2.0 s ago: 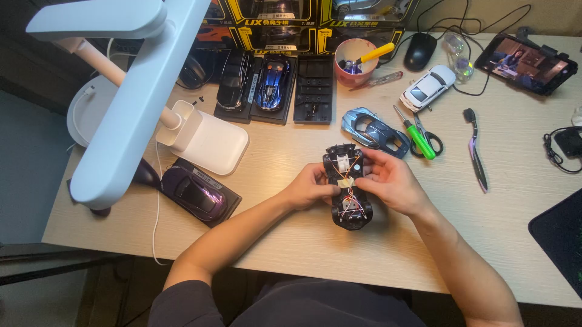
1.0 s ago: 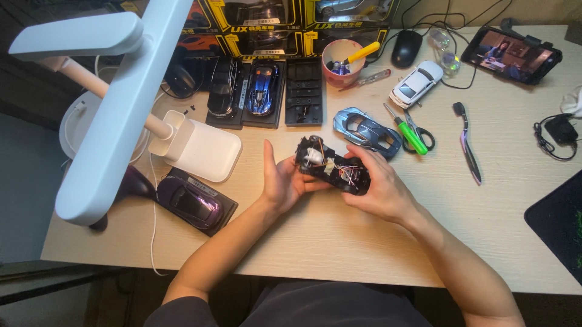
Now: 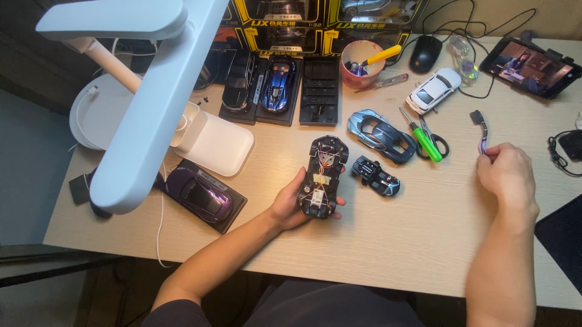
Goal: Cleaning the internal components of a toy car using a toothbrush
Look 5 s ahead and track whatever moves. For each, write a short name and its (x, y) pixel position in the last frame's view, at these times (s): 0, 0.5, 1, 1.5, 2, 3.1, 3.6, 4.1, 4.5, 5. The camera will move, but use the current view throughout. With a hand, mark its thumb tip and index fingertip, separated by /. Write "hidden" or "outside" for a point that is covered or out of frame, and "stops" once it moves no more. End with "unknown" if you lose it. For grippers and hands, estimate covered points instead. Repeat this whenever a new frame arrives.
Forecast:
purple and black toothbrush: (483, 151) (387, 179) (364, 186) (368, 186) (368, 183) (363, 195) (370, 181) (370, 182) (364, 182) (352, 189)
right hand: (484, 156)/(487, 155) (390, 190)/(377, 168) (377, 197)/(358, 190) (379, 194)/(362, 190) (378, 193)/(361, 187) (371, 203)/(352, 197) (378, 193)/(361, 184) (378, 193)/(361, 185) (380, 195)/(365, 179) (368, 198)/(357, 194)

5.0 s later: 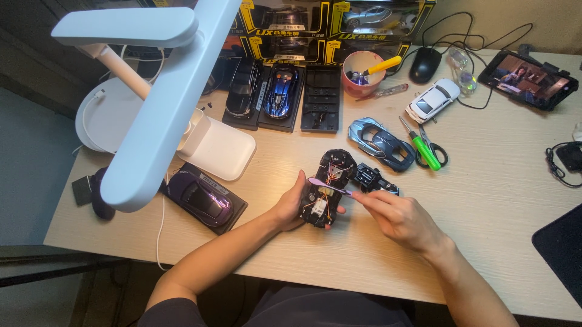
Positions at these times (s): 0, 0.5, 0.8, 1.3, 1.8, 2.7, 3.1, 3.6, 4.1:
purple and black toothbrush: (352, 194) (350, 198) (347, 203) (348, 202) (356, 190) (366, 184) (385, 173) (391, 175) (386, 176)
left hand: (305, 170)/(337, 175) (305, 169)/(338, 176) (301, 167)/(337, 176) (302, 167)/(338, 176) (302, 166)/(338, 178) (307, 169)/(338, 176) (313, 171)/(339, 179) (314, 172)/(339, 183) (317, 178)/(341, 192)
right hand: (367, 204)/(356, 199) (361, 210)/(351, 204) (358, 211)/(347, 207) (359, 212)/(349, 207) (370, 201)/(359, 197) (379, 193)/(368, 187) (397, 183)/(386, 175) (404, 183)/(392, 178) (402, 187)/(391, 178)

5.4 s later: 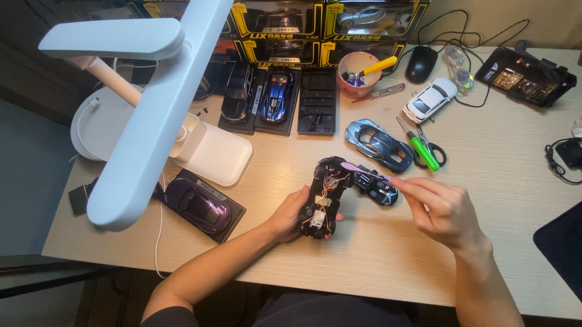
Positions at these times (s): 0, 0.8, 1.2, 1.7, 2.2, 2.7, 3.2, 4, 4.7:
black toy car chassis with wires: (325, 198) (318, 189) (312, 187) (311, 187) (313, 187) (310, 174) (302, 168) (301, 169) (310, 179)
purple and black toothbrush: (387, 179) (399, 174) (366, 197) (369, 196) (362, 203) (365, 207) (351, 214) (348, 210) (353, 211)
left hand: (308, 186)/(334, 194) (303, 178)/(329, 181) (297, 172)/(321, 178) (294, 171)/(324, 180) (298, 172)/(324, 174) (294, 169)/(316, 163) (287, 168)/(300, 154) (285, 171)/(302, 158) (293, 175)/(316, 167)
right hand: (405, 189)/(391, 180) (411, 186)/(398, 177) (384, 204)/(373, 202) (381, 206)/(371, 203) (382, 212)/(369, 209) (385, 216)/(371, 209) (368, 224)/(355, 220) (363, 217)/(352, 214) (370, 218)/(356, 214)

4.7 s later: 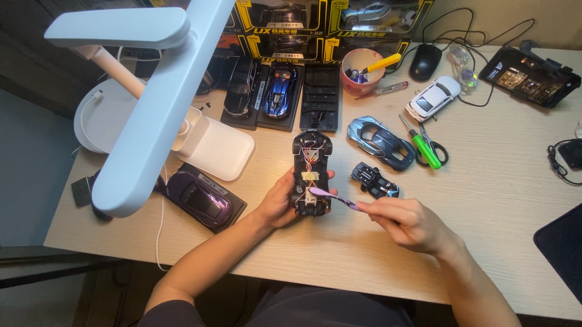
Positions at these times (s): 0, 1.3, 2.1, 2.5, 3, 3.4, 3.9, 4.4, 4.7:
black toy car chassis with wires: (311, 174) (315, 180) (311, 175) (311, 177) (324, 189) stops
purple and black toothbrush: (354, 206) (364, 187) (362, 191) (363, 194) (354, 199) (357, 193) (352, 199) (349, 208) (348, 207)
left hand: (294, 170)/(318, 163) (295, 168)/(322, 166) (292, 164)/(318, 162) (294, 164)/(319, 163) (295, 177)/(332, 178) (290, 177)/(332, 175) (291, 182)/(332, 179) stops
right hand: (370, 213)/(356, 210) (380, 198)/(369, 195) (381, 200)/(370, 199) (382, 202)/(371, 202) (365, 206)/(357, 202) (364, 200)/(360, 201) (361, 207)/(358, 208) (357, 217)/(354, 217) (358, 215)/(355, 216)

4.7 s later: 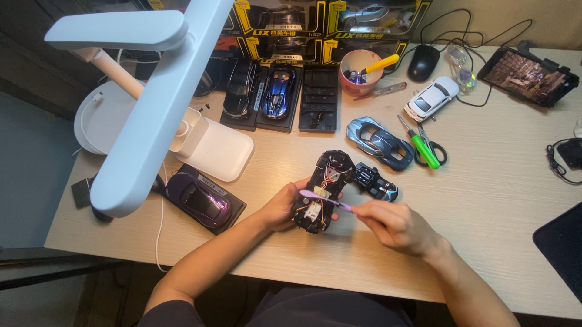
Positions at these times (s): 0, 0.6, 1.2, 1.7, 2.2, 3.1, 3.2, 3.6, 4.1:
black toy car chassis with wires: (323, 192) (324, 191) (323, 187) (323, 185) (324, 185) (313, 183) (318, 186) (316, 188) (327, 212)
purple and black toothbrush: (346, 207) (351, 201) (358, 190) (344, 212) (354, 195) (380, 180) (378, 180) (379, 180) (370, 187)
left hand: (293, 181)/(333, 179) (294, 182)/(333, 179) (322, 210)/(324, 171) (324, 221)/(327, 169) (318, 219)/(323, 178) (296, 206)/(321, 174) (300, 213)/(324, 180) (292, 209)/(322, 183) (300, 213)/(336, 214)
right hand: (357, 215)/(354, 216) (363, 208)/(360, 208) (369, 201)/(363, 198) (358, 220)/(351, 217) (364, 207)/(355, 205) (390, 188)/(384, 187) (388, 188)/(382, 188) (389, 189)/(384, 190) (386, 194)/(378, 194)

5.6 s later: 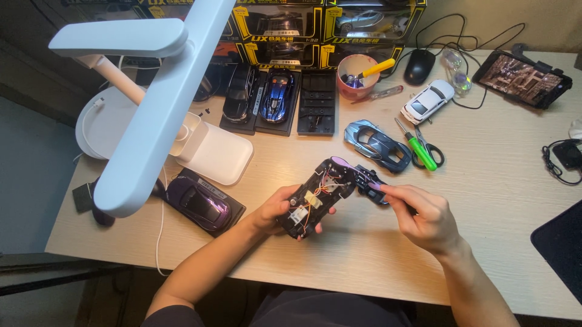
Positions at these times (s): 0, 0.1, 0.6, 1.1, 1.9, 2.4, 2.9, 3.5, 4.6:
black toy car chassis with wires: (317, 198) (309, 187) (304, 180) (303, 179) (306, 181) (314, 179) (313, 178) stops
purple and black toothbrush: (375, 186) (376, 183) (352, 202) (360, 196) (354, 202) (360, 198) (359, 205) (361, 197) (359, 203)
left hand: (288, 204)/(327, 193) (281, 192)/(319, 180) (273, 168)/(309, 163) (272, 168)/(304, 159) (277, 169)/(308, 158) (303, 193)/(310, 159) (301, 189)/(307, 159) (302, 187)/(311, 159) (295, 183)/(304, 160)
right hand: (389, 191)/(380, 188) (392, 189)/(383, 186) (362, 209)/(359, 206) (370, 207)/(366, 206) (364, 209)/(361, 210) (374, 206)/(369, 207) (372, 212)/(368, 215) (377, 207)/(371, 208) (376, 210)/(370, 213)

